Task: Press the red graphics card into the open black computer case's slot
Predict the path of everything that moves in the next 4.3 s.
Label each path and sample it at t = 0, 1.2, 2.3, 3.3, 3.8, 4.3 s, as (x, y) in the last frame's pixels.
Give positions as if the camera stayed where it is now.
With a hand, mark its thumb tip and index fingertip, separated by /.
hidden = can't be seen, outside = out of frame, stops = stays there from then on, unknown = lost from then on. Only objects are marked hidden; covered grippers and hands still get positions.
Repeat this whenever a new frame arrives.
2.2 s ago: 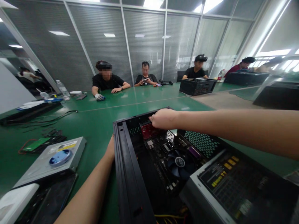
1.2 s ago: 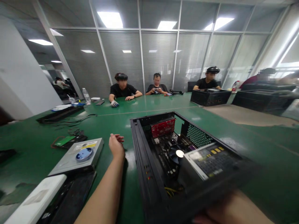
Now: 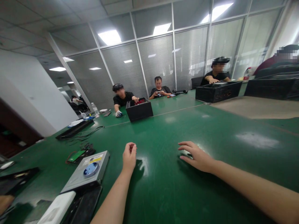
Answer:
left hand: (135, 146)/(135, 145) (137, 148)/(138, 147) (139, 150)/(139, 150) (138, 150)/(137, 149) stops

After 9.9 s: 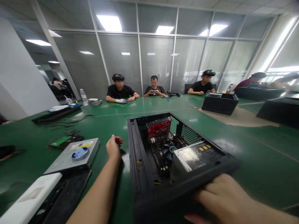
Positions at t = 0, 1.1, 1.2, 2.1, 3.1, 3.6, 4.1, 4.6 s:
open black computer case: (174, 162) (152, 91) stops
left hand: (114, 135)/(120, 139) (130, 136)/(127, 134) (133, 137)/(130, 134) (133, 138)/(131, 135) (132, 139)/(130, 137) (131, 140)/(130, 137) (131, 140)/(130, 137) (120, 133)/(121, 132)
right hand: (194, 213)/(201, 212) (176, 140)/(175, 130) (180, 136)/(180, 127) (176, 141)/(174, 133) (175, 142)/(173, 134) (176, 143)/(173, 136) (175, 143)/(172, 136) (168, 132)/(167, 123)

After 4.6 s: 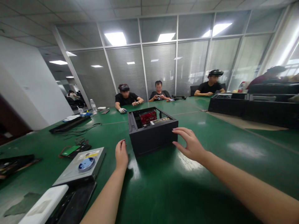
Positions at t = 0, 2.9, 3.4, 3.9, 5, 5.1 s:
open black computer case: (152, 131) hidden hidden (161, 176) (139, 104) (139, 104)
red graphics card: (148, 117) (165, 144) (139, 101) stops
right hand: (174, 140)/(172, 131) (170, 138)/(165, 136) unknown

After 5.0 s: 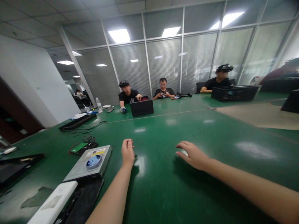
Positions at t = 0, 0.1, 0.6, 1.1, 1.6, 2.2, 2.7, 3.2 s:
open black computer case: (142, 108) (142, 108) (142, 108) (142, 108) (142, 108) (142, 108) (142, 108) (165, 132)
left hand: (130, 140)/(132, 142) (132, 141)/(135, 142) (142, 143)/(141, 143) (143, 144)/(142, 142) (143, 145)/(142, 144) (143, 145)/(142, 146) (139, 144)/(137, 142) (127, 140)/(127, 137)
right hand: (178, 152)/(176, 149) (187, 152)/(184, 150) (190, 148)/(188, 146) (189, 149)/(187, 146) (189, 149)/(187, 146) (190, 150)/(186, 146) (189, 149)/(186, 145) (175, 122)/(171, 115)

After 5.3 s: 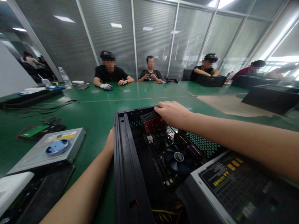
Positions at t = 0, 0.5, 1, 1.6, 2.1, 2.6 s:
open black computer case: hidden hidden (194, 205) (120, 76) stops
right hand: (162, 116)/(158, 113) (161, 131)/(162, 126) (181, 198)/(174, 190) (125, 115)/(130, 109) (155, 132)/(156, 130) (164, 132)/(162, 130)

